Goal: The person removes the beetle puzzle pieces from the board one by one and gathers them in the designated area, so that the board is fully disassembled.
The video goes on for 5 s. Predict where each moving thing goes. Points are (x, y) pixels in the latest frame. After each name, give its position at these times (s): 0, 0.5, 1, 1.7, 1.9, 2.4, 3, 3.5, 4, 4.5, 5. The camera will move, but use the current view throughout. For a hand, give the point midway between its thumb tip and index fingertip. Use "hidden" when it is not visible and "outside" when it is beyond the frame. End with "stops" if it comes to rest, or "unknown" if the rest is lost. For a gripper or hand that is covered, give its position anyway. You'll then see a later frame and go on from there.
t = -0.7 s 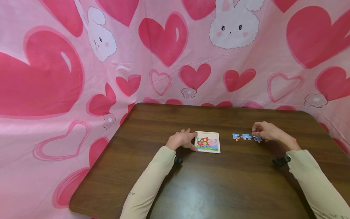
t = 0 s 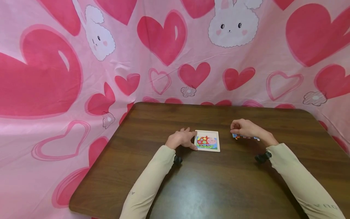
red and blue edge puzzle piece: (200, 140) (200, 140) (200, 140) (200, 140) (200, 140) (200, 140) (200, 139) (203, 137) (214, 136) (225, 135) (232, 137)
right hand: (233, 133) (219, 135) (210, 137) (203, 140) (202, 141) (202, 140) (201, 143) (205, 140) (216, 139) (228, 138) (234, 138)

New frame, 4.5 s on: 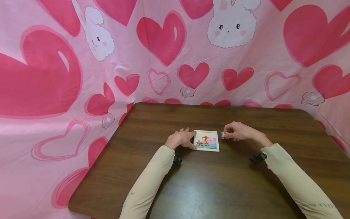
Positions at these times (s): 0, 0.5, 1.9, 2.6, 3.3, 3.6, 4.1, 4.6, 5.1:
red and blue edge puzzle piece: (224, 135) (231, 137) (237, 144) stops
right hand: (227, 138) (233, 138) (237, 140) (220, 138) (211, 140) (208, 141) stops

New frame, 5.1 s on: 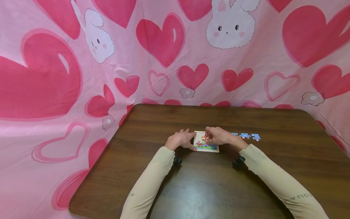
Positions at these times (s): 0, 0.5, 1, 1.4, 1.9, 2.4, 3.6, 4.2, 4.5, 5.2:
red and yellow spotted puzzle piece: (205, 139) (204, 139) (204, 139) (204, 138) (211, 137) (224, 136) (245, 140) (248, 144) stops
right hand: (207, 140) (206, 140) (206, 140) (206, 140) (215, 137) (228, 136) (249, 138) (250, 141) (251, 143) (246, 142)

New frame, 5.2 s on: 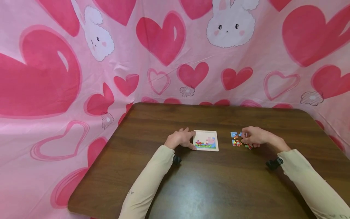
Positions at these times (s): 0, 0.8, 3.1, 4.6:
pink beetle face puzzle piece: (211, 141) (211, 141) (212, 139) (226, 137)
right hand: (245, 141) (230, 139) (214, 141) (228, 139)

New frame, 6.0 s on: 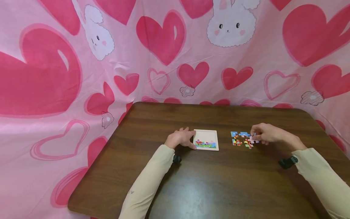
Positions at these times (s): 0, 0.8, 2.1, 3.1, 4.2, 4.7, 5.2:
pink beetle face puzzle piece: (254, 139) (258, 143) stops
right hand: (254, 139) (260, 143) (256, 142) (226, 139) (206, 143) (203, 145) (201, 144)

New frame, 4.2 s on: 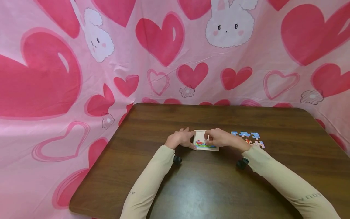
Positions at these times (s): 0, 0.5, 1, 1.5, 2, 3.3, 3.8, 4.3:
green and red corner puzzle piece: (200, 144) (200, 144) (200, 144) (200, 144) (199, 144) (209, 137) (216, 138) (223, 140)
right hand: (206, 143) (202, 145) (201, 145) (202, 146) (201, 145) (211, 137) (219, 138) (225, 139)

